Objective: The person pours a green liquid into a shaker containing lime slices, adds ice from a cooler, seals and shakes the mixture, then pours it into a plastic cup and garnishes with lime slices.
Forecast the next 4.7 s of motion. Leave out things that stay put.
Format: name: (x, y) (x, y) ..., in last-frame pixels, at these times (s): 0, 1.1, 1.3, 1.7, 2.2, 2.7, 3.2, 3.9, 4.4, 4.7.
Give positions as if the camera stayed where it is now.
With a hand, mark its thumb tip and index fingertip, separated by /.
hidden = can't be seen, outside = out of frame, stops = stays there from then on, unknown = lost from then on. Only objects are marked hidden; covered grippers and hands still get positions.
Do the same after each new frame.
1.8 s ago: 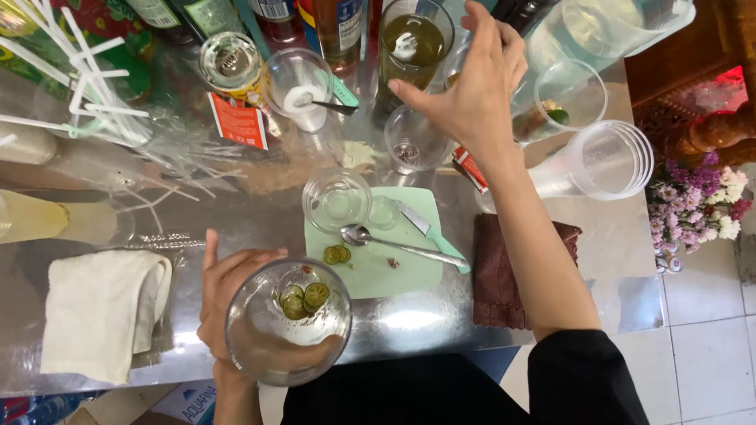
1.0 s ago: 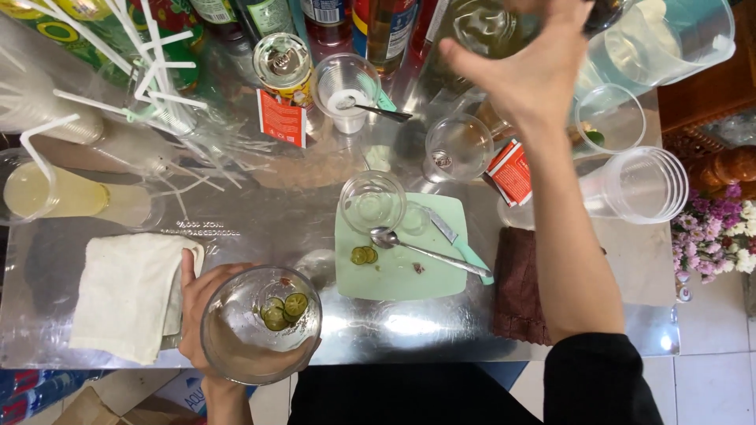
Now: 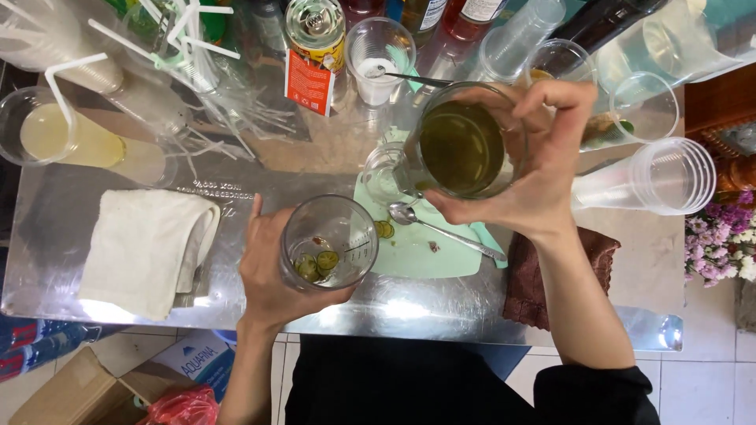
clear plastic shaker: (327, 246) (353, 268) (353, 265) (370, 257) (380, 255) (377, 247) (380, 249) (380, 255) (381, 255) (387, 283)
tall glass of green tea: (461, 144) (500, 191) (505, 188) (483, 199) (474, 221) (451, 217) (451, 225) (450, 228) (460, 229) (487, 226)
left hand: (358, 278)/(299, 215) (378, 307)/(340, 229) (376, 304)/(335, 228) (389, 301)/(349, 219) (400, 295)/(363, 216) (395, 291)/(362, 209) (401, 282)/(366, 214) (403, 276)/(368, 217) (406, 280)/(365, 216) (430, 310)/(363, 220)
right hand: (434, 191)/(525, 114) (466, 234)/(553, 183) (469, 230)/(558, 184) (451, 243)/(534, 193) (448, 256)/(517, 227) (439, 259)/(475, 217) (475, 234)/(456, 214) (446, 242)/(458, 246) (454, 239)/(466, 194) (446, 261)/(532, 226)

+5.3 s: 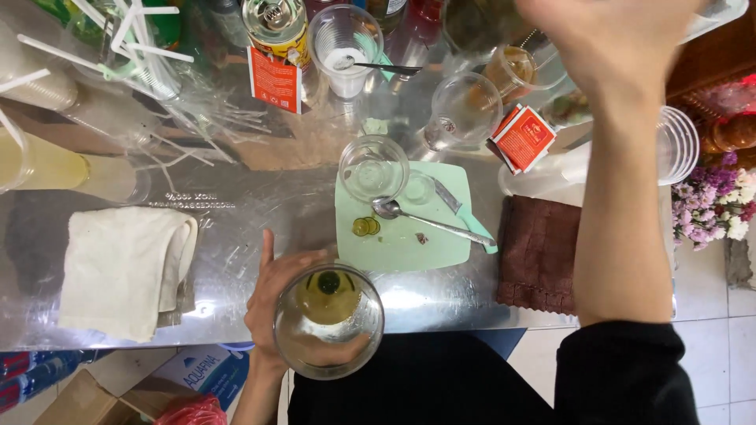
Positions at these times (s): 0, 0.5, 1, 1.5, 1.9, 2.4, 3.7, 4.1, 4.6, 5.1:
clear plastic shaker: (328, 318) (301, 334) (315, 334) (335, 295) (320, 263) (370, 269) outside outside outside outside
left hand: (362, 329)/(309, 268) (259, 326)/(282, 289) (352, 343)/(294, 288) (366, 302)/(305, 259) (360, 293)/(312, 224) (412, 286)/(345, 231) outside outside outside outside

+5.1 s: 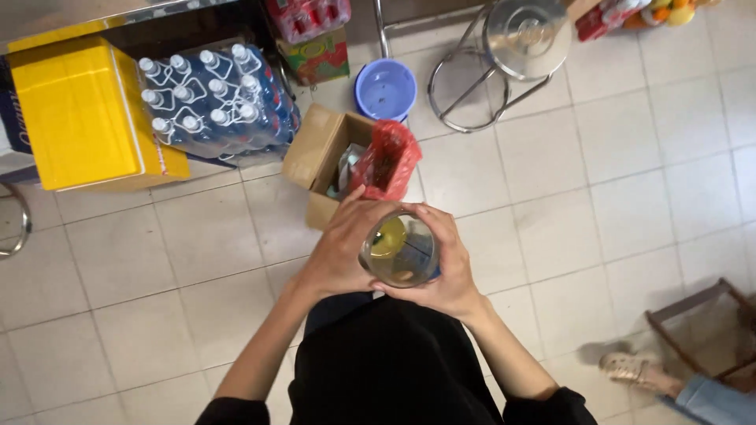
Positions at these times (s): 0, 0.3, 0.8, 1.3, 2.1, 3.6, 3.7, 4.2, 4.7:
clear plastic shaker: (398, 248) (274, 255) (108, 189) outside outside outside outside outside outside
yellow cooler lid: (76, 114) (76, 114) (76, 114) (76, 114) (84, 118) (167, 87) (159, 96) stops
left hand: (408, 284)/(399, 208) (279, 295)/(287, 213) (138, 221)/(117, 148) (9, 184)/(15, 125) outside outside outside outside outside
right hand: (376, 282)/(418, 207) (248, 289)/(291, 216) (85, 224)/(114, 148) (1, 157)/(75, 127) (109, 160)/(139, 174) (218, 137)/(246, 159) (207, 156)/(221, 170) (126, 148)/(133, 154) (130, 148)/(122, 141)

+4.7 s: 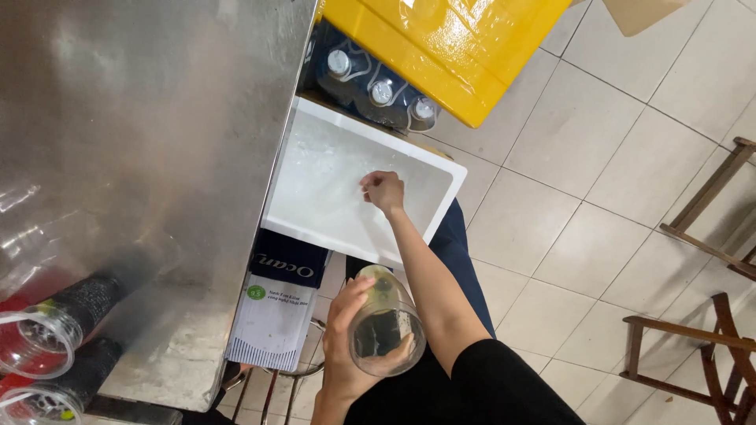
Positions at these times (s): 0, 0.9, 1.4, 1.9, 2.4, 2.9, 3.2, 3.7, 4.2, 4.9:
clear plastic shaker: (384, 326) (361, 314) (355, 313) (347, 276) (368, 215) (372, 217) (374, 221) (358, 226) (357, 283) (429, 348)
yellow cooler lid: (449, 47) (449, 47) (449, 47) (449, 47) (449, 47) (449, 47) (449, 47) (449, 47) (449, 47) (381, 188)
clear plastic ice-scooping cup: hidden (400, 197) (393, 195) (391, 183) (405, 265) (394, 285) (395, 287) (402, 270) hidden hidden
left hand: (413, 333)/(365, 296) (387, 323)/(340, 286) (383, 322)/(335, 283) (374, 290)/(329, 245) (384, 224)/(357, 189) (391, 237)/(367, 205) (392, 239)/(368, 207) (378, 235)/(342, 204) (383, 290)/(336, 252) (449, 363)/(426, 317)
right hand: (371, 183)/(361, 186) (393, 184)/(393, 182) (404, 194)/(398, 188) (403, 210)/(398, 203) (410, 284)/(422, 283) (391, 269)/(400, 274) (395, 265)/(403, 272) (417, 283)/(425, 280) (431, 180)/(442, 166) (449, 252)/(448, 248)

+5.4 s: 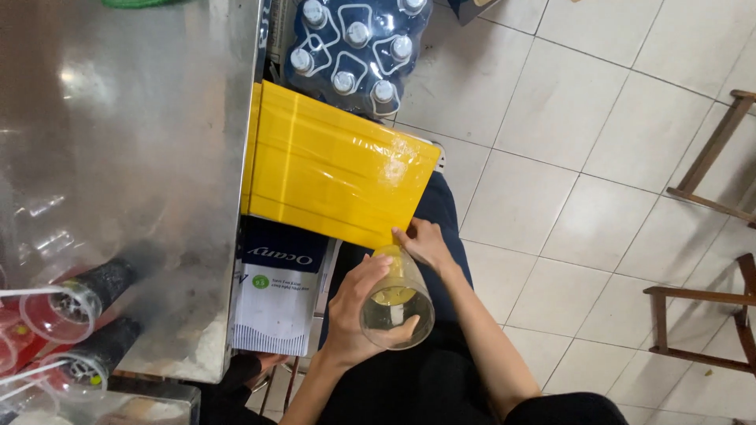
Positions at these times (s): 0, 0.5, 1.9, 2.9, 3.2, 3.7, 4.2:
clear plastic shaker: (396, 302) (399, 291) outside hidden hidden hidden hidden
yellow cooler lid: (340, 168) (340, 167) (386, 147) (386, 147) hidden hidden hidden
left hand: (419, 316)/(386, 270) (423, 304)/(387, 259) outside unknown
right hand: (393, 228)/(402, 238) (392, 209)/(424, 178) outside unknown

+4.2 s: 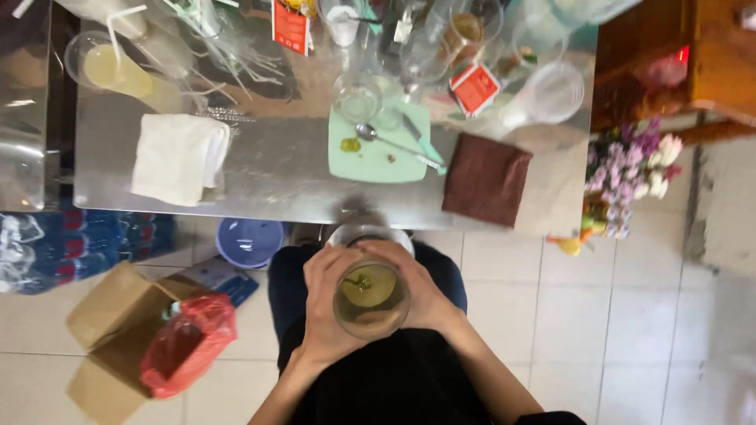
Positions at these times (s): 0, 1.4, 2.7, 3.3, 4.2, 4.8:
clear plastic shaker: (371, 297) (338, 260) (290, 271) (294, 266) (298, 258) (343, 265)
small bin lined with red bag: (189, 345) (189, 345) (189, 340) (198, 300) (172, 264) (172, 264)
open cardboard box: (132, 348) (132, 348) (136, 340) (142, 319) (128, 291) (128, 291)
left hand: (400, 313)/(358, 255) (215, 283)/(228, 280) (185, 291)/(189, 286) (184, 250)/(185, 241) (144, 224)/(164, 200) (270, 273)/(272, 271)
right hand: (361, 318)/(366, 249) (328, 277)/(317, 234) (299, 297)/(268, 248) (297, 291)/(276, 243) (301, 283)/(282, 232) (338, 292)/(326, 237)

